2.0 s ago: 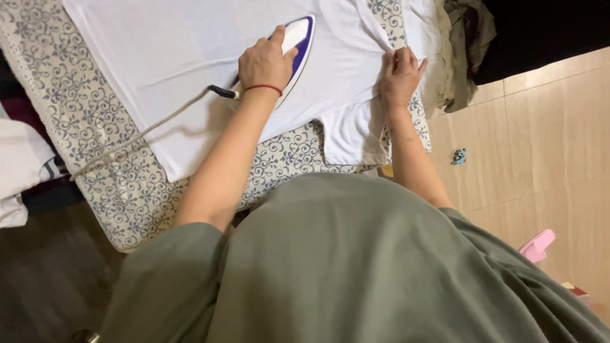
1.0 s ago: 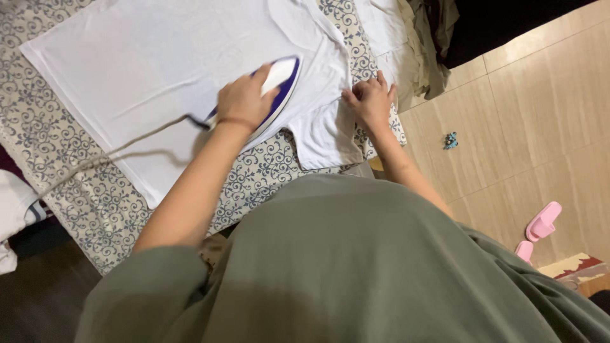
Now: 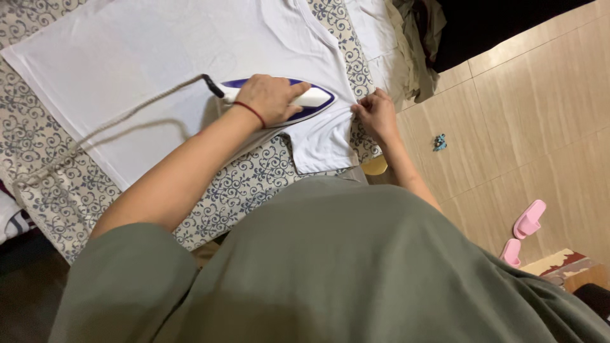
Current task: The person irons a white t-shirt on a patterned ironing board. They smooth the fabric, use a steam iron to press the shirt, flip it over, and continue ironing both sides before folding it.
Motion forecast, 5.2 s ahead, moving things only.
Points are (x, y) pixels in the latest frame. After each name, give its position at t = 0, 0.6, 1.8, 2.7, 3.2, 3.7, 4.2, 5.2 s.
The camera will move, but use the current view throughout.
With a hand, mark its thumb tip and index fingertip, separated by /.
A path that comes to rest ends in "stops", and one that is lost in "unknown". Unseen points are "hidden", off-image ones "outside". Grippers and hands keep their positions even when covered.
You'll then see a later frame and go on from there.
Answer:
purple and white steam iron: (274, 100) (262, 96) (253, 39) (246, 53) (237, 32) (240, 35) (242, 76) (241, 13)
left hand: (301, 108)/(308, 85) (290, 93)/(282, 68) (278, 49)/(289, 22) (275, 53)/(276, 29) (264, 44)/(272, 17) (268, 44)/(273, 15) (279, 79)/(276, 50) outside
right hand: (355, 106)/(361, 106) (385, 73)/(380, 68) (325, 92)/(331, 65) (327, 91)/(332, 66) (326, 93)/(330, 67) (328, 92)/(331, 67) (333, 18)/(336, 19) outside

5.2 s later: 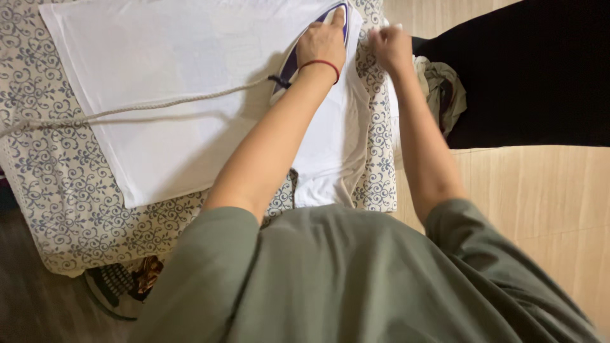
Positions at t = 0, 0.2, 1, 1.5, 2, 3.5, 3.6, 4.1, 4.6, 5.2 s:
purple and white steam iron: (315, 54) (311, 94) (321, 105) (180, 144) (195, 170) (55, 232) (72, 218) stops
white t-shirt with colorful print: (219, 91) (219, 91) (219, 91) (219, 91) (219, 91) (207, 119) (203, 124) (187, 96) (188, 87) (167, 95)
left hand: (332, 33)/(336, 12) (329, 72)/(334, 55) (340, 99)/(353, 91) (189, 139)/(184, 115) (216, 182)/(230, 164) (98, 230)/(77, 208) (140, 226)/(122, 206) (97, 132)/(98, 128) (265, 134)/(256, 136) (172, 181)/(173, 178)
right hand: (368, 36)/(375, 46) (360, 96)/(370, 98) (394, 72)/(394, 70) (272, 122)/(262, 98) (283, 117)/(284, 91) (321, 125)/(353, 112) (321, 135)/(349, 126) (334, 47)/(339, 45) (320, 127)/(329, 128) (270, 142)/(265, 121)

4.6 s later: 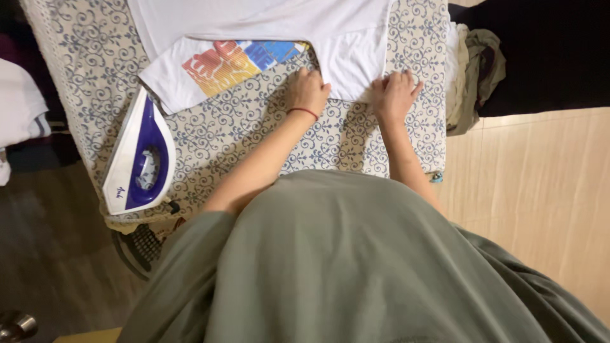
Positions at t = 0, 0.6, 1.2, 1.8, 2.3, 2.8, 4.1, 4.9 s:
purple and white steam iron: (140, 156) (140, 156) (146, 122) (288, 84) (275, 112) (286, 93) (341, 68) (331, 103)
white t-shirt with colorful print: (267, 24) (252, 16) stops
left hand: (328, 83)/(318, 85) (236, 126)/(237, 123) (174, 139)/(146, 113) (309, 87)/(313, 61) (300, 112)/(305, 88) (301, 91)/(301, 64) (366, 72)/(372, 47) (347, 108)/(361, 89)
right hand: (379, 80)/(388, 82) (335, 90)/(332, 68) (362, 110)/(365, 90) (365, 124)/(364, 114) (369, 101)/(372, 94) (369, 45)/(376, 47) (372, 129)/(379, 124) (394, 129)/(401, 120)

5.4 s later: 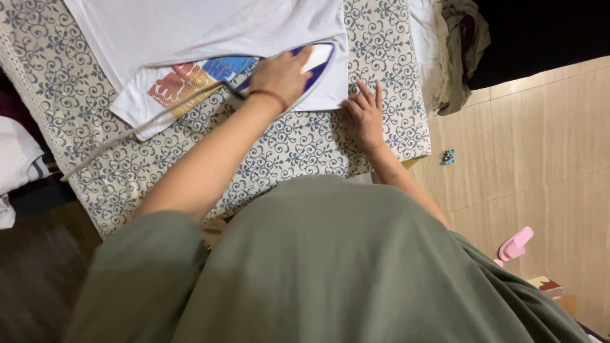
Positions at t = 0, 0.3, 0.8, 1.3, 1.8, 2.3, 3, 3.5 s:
purple and white steam iron: (290, 76) (299, 78) (291, 88) (125, 175) (150, 206) (161, 182) stops
white t-shirt with colorful print: (208, 34) (208, 34) (208, 34) (208, 34) (224, 59) (228, 69) outside outside
left hand: (310, 74)/(309, 46) (319, 73)/(319, 45) (307, 82)/(311, 61) (160, 165)/(143, 152) (190, 211)/(185, 202) (179, 114)/(184, 111) (108, 23)/(73, 29) (153, 8)/outside
right hand: (343, 109)/(343, 104) (345, 107)/(347, 104) (344, 104)/(346, 96) (329, 104)/(319, 81) (338, 83)/(339, 77) (378, 128)/(379, 118) outside outside

